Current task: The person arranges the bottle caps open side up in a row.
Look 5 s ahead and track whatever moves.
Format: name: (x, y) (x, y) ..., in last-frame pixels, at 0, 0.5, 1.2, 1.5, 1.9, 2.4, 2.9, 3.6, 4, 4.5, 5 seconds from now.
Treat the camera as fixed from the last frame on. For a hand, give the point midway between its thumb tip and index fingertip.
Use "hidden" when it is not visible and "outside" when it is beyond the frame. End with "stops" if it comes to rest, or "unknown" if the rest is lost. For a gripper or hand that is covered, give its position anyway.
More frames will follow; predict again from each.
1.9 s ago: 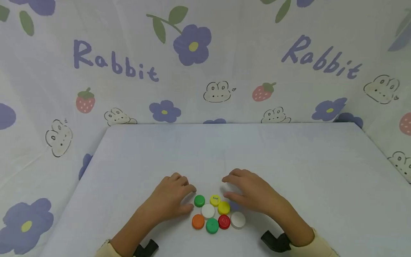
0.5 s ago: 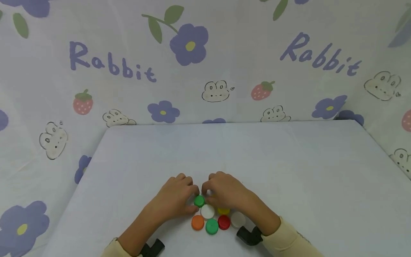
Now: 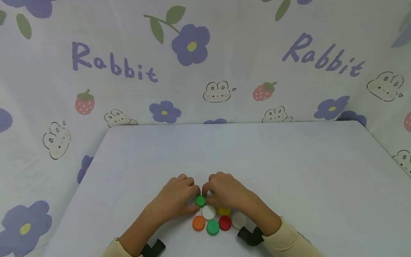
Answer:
small green bottle cap: (200, 201) (201, 192) (205, 182) (205, 179) (203, 176) stops
left hand: (203, 195) (204, 188) (206, 177) (207, 173) (208, 171) (208, 170) (206, 171) (206, 171) (206, 171) (206, 169) (215, 190)
right hand: (208, 192) (207, 188) (208, 180) (209, 176) (209, 172) (210, 170) (210, 171) (210, 172) (210, 171) (213, 172) (224, 188)

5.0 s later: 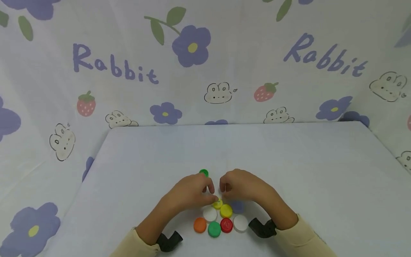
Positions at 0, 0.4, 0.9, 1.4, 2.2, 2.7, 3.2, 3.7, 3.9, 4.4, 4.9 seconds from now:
small yellow printed bottle cap: (217, 203) (217, 203) (217, 203) (217, 203) (217, 202) (216, 189) (215, 179) (216, 172) (216, 170) (216, 174) (215, 176)
left hand: (217, 191) (218, 197) (215, 198) (214, 199) (215, 197) (215, 188) (217, 175) (218, 169) (219, 167) (217, 171) (217, 173)
right hand: (226, 188) (228, 193) (224, 196) (222, 198) (221, 198) (220, 188) (219, 177) (219, 167) (220, 163) (220, 173) (219, 173)

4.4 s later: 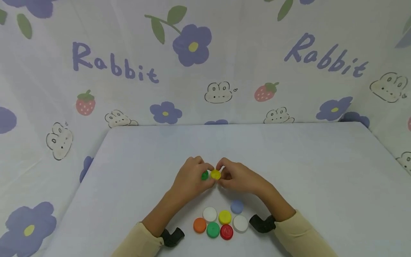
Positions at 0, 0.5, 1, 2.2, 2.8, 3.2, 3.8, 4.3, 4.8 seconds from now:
left hand: (217, 171) (217, 173) (216, 170) (216, 170) (223, 173) (231, 189) (234, 197) (234, 199) (233, 202)
right hand: (220, 173) (219, 174) (219, 170) (220, 171) (227, 174) (240, 189) (239, 199) stops

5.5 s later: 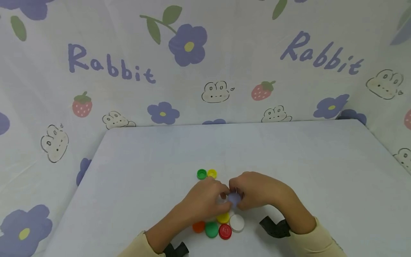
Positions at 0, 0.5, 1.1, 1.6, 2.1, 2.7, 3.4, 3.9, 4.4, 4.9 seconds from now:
light blue bottle cap: (234, 199) (229, 193) (224, 183) (224, 175) (224, 177) (225, 185) (224, 187) (223, 181) (223, 172) (223, 172)
left hand: (231, 194) (228, 189) (225, 180) (225, 172) (226, 173) (225, 181) (225, 182) (224, 177) (223, 169) (223, 168)
right hand: (237, 195) (232, 191) (227, 180) (227, 170) (228, 169) (227, 182) (227, 184) (227, 178) (225, 170) (225, 171)

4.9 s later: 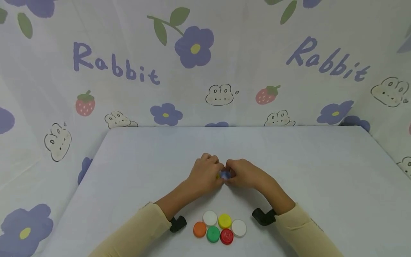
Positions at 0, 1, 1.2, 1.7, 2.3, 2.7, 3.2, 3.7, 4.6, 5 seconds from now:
plain yellow bottle cap: (225, 221) (225, 221) (225, 221) (225, 221) (224, 221) (225, 220) (225, 219) (226, 214) (227, 208) (231, 200)
left hand: (226, 171) (228, 179) (228, 191) (229, 213) (225, 215) (224, 215) (226, 215) (232, 206) (229, 200) (229, 196)
right hand: (227, 174) (234, 179) (237, 189) (234, 214) (229, 215) (229, 216) (229, 214) (230, 210) (228, 204) (232, 195)

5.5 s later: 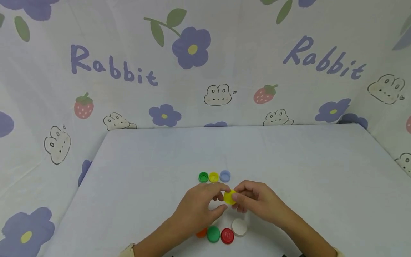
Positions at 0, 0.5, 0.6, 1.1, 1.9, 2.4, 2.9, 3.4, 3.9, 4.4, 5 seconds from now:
plain yellow bottle cap: (230, 198) (228, 202) (228, 204) (232, 206) (236, 184) (236, 177) stops
left hand: (230, 193) (229, 197) (230, 198) (233, 200) (236, 180) (237, 174) (236, 174) (235, 173) (231, 194) (229, 228) (226, 232)
right hand: (233, 190) (230, 197) (230, 200) (233, 202) (238, 182) (239, 175) (238, 175) (239, 174) (237, 196) (232, 230) (231, 230)

